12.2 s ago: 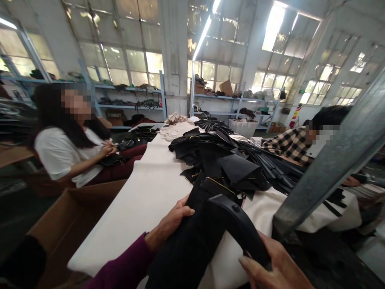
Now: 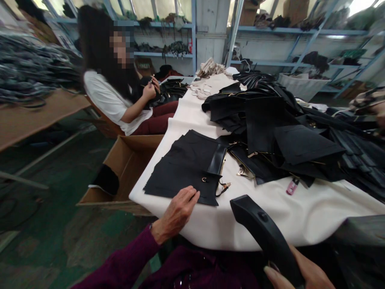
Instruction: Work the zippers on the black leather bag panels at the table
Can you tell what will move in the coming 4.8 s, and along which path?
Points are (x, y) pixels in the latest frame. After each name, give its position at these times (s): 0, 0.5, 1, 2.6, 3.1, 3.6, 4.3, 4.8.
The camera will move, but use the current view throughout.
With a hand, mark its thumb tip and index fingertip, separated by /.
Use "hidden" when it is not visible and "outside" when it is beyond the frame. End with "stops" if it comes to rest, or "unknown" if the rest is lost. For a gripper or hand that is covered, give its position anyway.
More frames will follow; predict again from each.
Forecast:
black curved handheld tool: hidden hidden (260, 213) hidden hidden (221, 192) (241, 156) (241, 160)
black bag panel with leather trim: (194, 159) (194, 159) (194, 159) (195, 155) (198, 164) (199, 161) (198, 164) (202, 164)
short strap with gold clasp: (223, 188) (223, 188) (214, 186) (220, 206) stops
left hand: (193, 203)/(202, 194) (230, 199)/(219, 194) (209, 186)/(214, 185) (195, 172)/(202, 166) (193, 194)/(200, 187) (192, 199)/(200, 190) stops

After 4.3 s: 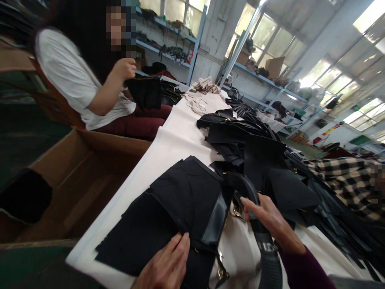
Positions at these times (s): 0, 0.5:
right hand: (242, 199)/(248, 213) (239, 206)/(247, 220)

